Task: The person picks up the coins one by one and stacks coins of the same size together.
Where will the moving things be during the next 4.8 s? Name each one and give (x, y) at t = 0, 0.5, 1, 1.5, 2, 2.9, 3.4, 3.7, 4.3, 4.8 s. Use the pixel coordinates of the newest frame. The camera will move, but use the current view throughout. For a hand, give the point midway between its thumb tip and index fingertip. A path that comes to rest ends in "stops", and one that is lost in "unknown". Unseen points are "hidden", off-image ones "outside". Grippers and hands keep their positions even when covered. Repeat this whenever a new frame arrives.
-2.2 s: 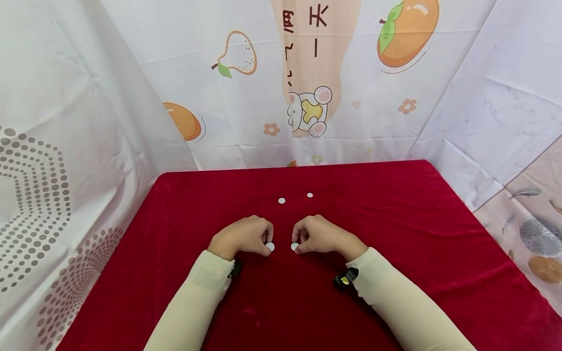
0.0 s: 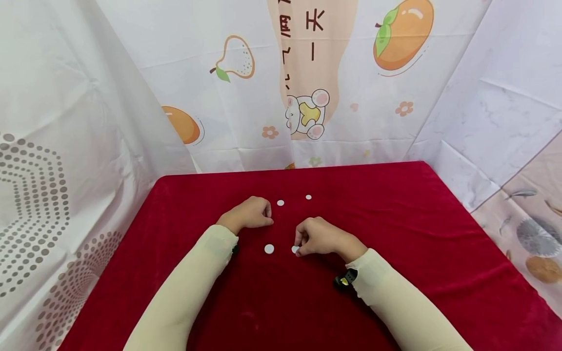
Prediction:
medium silver coin: (281, 203) (281, 203) (280, 202) (281, 202) (281, 202) (281, 203) (279, 204) (278, 207) (274, 210) (273, 217)
left hand: (267, 223) (272, 212) (278, 206) (277, 205) (278, 205) (278, 206) (276, 208) (276, 210) (271, 214) (270, 222)

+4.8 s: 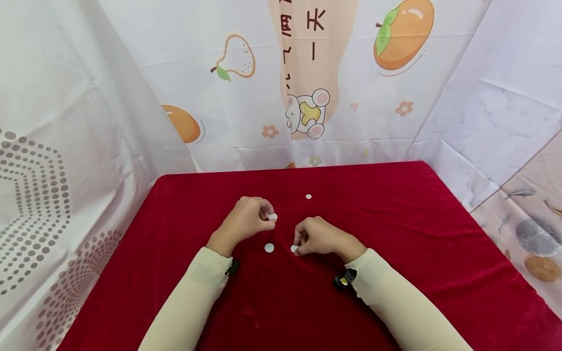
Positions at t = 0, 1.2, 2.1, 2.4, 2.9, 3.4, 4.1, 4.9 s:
medium silver coin: (273, 216) (284, 234) (285, 240) (289, 242) stops
left hand: (270, 221) (281, 239) (282, 246) (286, 248) stops

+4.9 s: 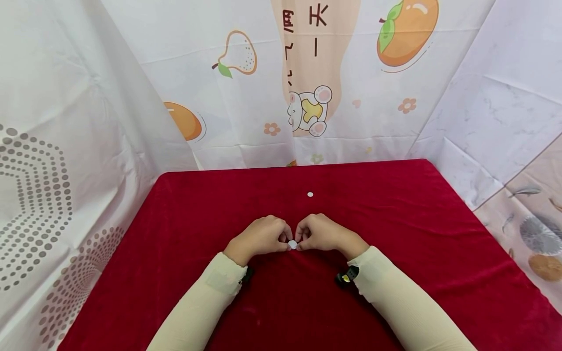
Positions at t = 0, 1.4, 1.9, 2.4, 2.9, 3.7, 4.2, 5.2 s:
small silver coin: hidden hidden hidden hidden (327, 224) (326, 224) (326, 225) (321, 234)
right hand: (297, 248) (305, 232) (311, 226) (319, 224) (327, 227) (327, 228) (326, 228) (321, 238)

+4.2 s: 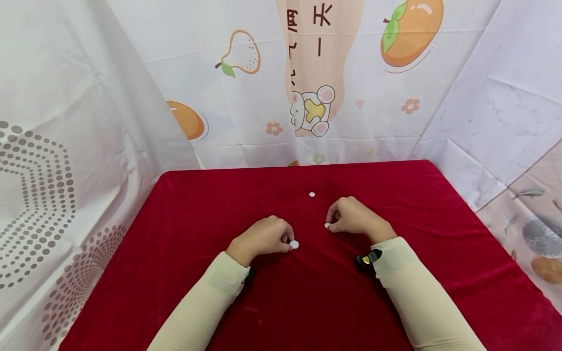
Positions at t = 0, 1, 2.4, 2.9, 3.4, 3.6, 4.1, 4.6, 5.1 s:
small silver coin: (328, 225) (323, 234) (315, 246) stops
left hand: (289, 248) (289, 248) (289, 248) (289, 248) (289, 248) (289, 248) (291, 248) (299, 240) (299, 227)
right hand: (328, 229) (323, 238) (316, 250) stops

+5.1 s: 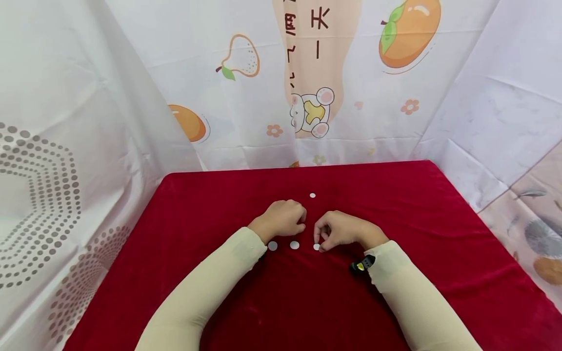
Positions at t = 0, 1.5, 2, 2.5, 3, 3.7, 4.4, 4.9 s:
left hand: (299, 228) (310, 197) (312, 199) (311, 198) (311, 198) (312, 197) (305, 203) (303, 204)

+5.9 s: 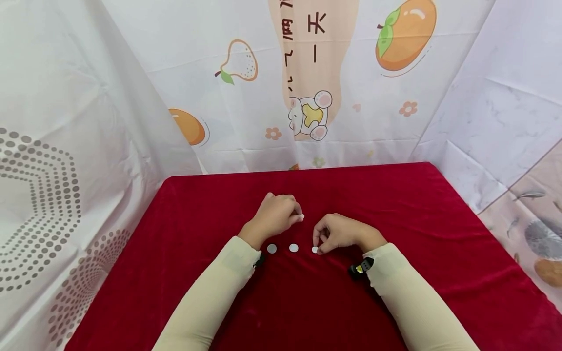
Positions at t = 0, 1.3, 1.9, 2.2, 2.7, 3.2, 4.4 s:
small silver coin: (302, 216) (310, 238) (311, 243) (312, 246) stops
left hand: (300, 219) (308, 244) (310, 249) (313, 252) (311, 254) (307, 250) (308, 250)

